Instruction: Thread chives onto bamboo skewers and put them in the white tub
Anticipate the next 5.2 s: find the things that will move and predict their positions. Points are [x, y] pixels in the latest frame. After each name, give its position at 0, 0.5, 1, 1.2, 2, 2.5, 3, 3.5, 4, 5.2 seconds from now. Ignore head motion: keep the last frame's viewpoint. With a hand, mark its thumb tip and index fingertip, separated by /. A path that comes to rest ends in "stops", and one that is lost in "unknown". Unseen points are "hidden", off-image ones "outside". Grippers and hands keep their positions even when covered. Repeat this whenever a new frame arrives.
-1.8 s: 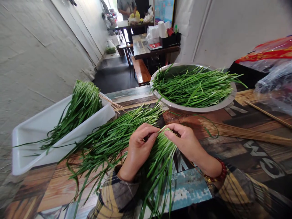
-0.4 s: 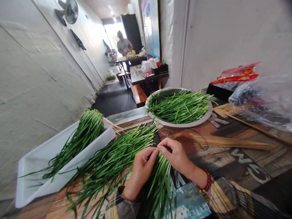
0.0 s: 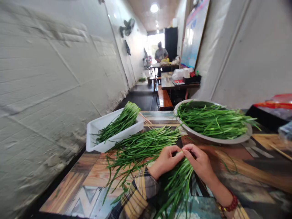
skewer of threaded chives: [181, 178] [176, 180] outside hidden outside outside [84, 196] [73, 197] [72, 195] [71, 203]
skewer of threaded chives: [124, 119] [124, 119] [124, 119] [124, 119] [124, 119] [124, 119] [124, 121] [124, 122] [116, 121] [67, 145]
left hand: [186, 153]/[183, 160] [179, 153]/[176, 158] unknown
right hand: [185, 151]/[182, 153] [201, 171]/[192, 162] outside unknown

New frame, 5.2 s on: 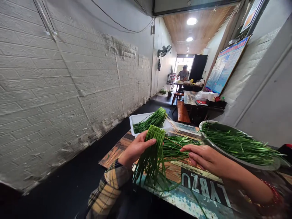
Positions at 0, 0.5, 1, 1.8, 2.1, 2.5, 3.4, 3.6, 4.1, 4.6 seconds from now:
skewer of threaded chives: [152, 149] [162, 128] [148, 102] [156, 117] [156, 118] [159, 116] stops
left hand: [158, 141]/[160, 135] [174, 139]/[155, 112] [148, 121]/[140, 108] [149, 125]/[148, 116] [149, 128]/[147, 116] [142, 125]/[141, 116] unknown
right hand: [188, 154]/[180, 154] [199, 156]/[187, 154] [177, 122]/[168, 121] [171, 117]/[171, 119] [171, 117]/[172, 120] [177, 119]/[177, 118] [210, 179]/[204, 176] [208, 180]/[202, 177] [207, 180]/[201, 177] [206, 184]/[201, 179]

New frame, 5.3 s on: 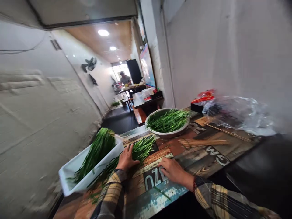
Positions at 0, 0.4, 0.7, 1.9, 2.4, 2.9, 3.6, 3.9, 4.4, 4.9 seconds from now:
loose pile of chives: [130, 157] [130, 160] [132, 161] [124, 158] stops
large bundle of bamboo skewers: [203, 143] [203, 143] [203, 143] [203, 143] [203, 143] [197, 143] [200, 147] [200, 146] [202, 144] [203, 140]
left hand: [137, 162]/[132, 145] [137, 163]/[133, 149] [136, 164]/[135, 155] [139, 199]/[141, 191] [132, 182]/[130, 177] [168, 180]/[170, 174] [175, 155]/[175, 149] [173, 155]/[170, 149] [177, 149]/[173, 144] [174, 163]/[169, 157]
right hand: [162, 170]/[159, 168] [162, 169]/[161, 169] [162, 170]/[161, 169] [153, 167]/[152, 165] [186, 149]/[181, 142] [197, 147]/[196, 143] [199, 151]/[198, 146] [199, 151]/[198, 146] [199, 151]/[200, 144] [198, 147]/[197, 139]

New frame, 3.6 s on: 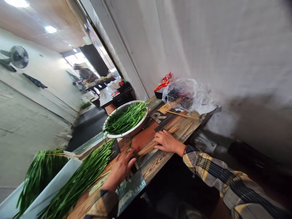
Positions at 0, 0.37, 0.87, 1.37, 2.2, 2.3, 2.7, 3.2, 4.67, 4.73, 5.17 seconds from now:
large bundle of bamboo skewers: [156, 142] [156, 142] [158, 139] [156, 137] [151, 148] stops
small bundle of bamboo skewers: [182, 115] [182, 115] [182, 115] [182, 115] [169, 105] [166, 106] [133, 157] [113, 186] [107, 205] [106, 207] [104, 212]
left hand: [133, 160]/[135, 151] [130, 161]/[130, 153] [132, 154]/[131, 148] [129, 170]/[127, 164] [126, 173]/[125, 166] [126, 173]/[125, 166] [113, 199]/[116, 188] outside outside outside outside
right hand: [155, 148]/[155, 142] [155, 148]/[155, 142] [155, 147]/[156, 140] [155, 143]/[154, 135] [173, 112]/[173, 112] [166, 116]/[165, 117] [128, 164]/[129, 160] [107, 197]/[114, 193] outside stops

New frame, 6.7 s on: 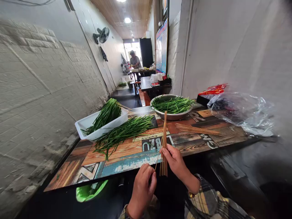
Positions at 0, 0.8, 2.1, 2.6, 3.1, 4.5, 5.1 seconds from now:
small bundle of bamboo skewers: [164, 143] [192, 127] [195, 135] stops
single bamboo skewer: [159, 153] [154, 146] [160, 151] [163, 148] stops
right hand: [163, 148]/[162, 156] [196, 130]/[193, 127] [158, 133]/[153, 136] [150, 129]/[146, 132] [148, 125]/[148, 132] [151, 124]/[149, 127] [150, 126]/[148, 132]

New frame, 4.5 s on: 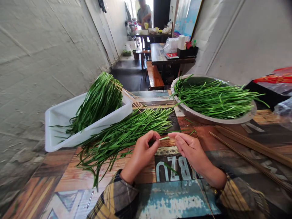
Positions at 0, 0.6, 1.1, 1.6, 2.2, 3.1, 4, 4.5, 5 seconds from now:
single bamboo skewer: [201, 184] [201, 184] [193, 184] [195, 180] [195, 178] stops
single chive stalk: [162, 139] [161, 137] [163, 138] [166, 143] [162, 137] [164, 139] [165, 140] [167, 141] [169, 143]
left hand: [159, 140]/[160, 142] [159, 138]/[161, 141] [162, 140]/[163, 142] [169, 146]/[166, 153] [160, 139]/[162, 140] [163, 141]/[164, 143] [164, 142]/[165, 145] [165, 143]/[165, 147] [166, 144]/[168, 147]
right hand: [176, 137]/[169, 136] [173, 140]/[168, 146] [168, 144]/[161, 143] [164, 148]/[158, 139] [168, 146]/[164, 145] [168, 146]/[162, 143] [168, 145]/[165, 141] [168, 145]/[166, 140] [168, 146]/[168, 141]

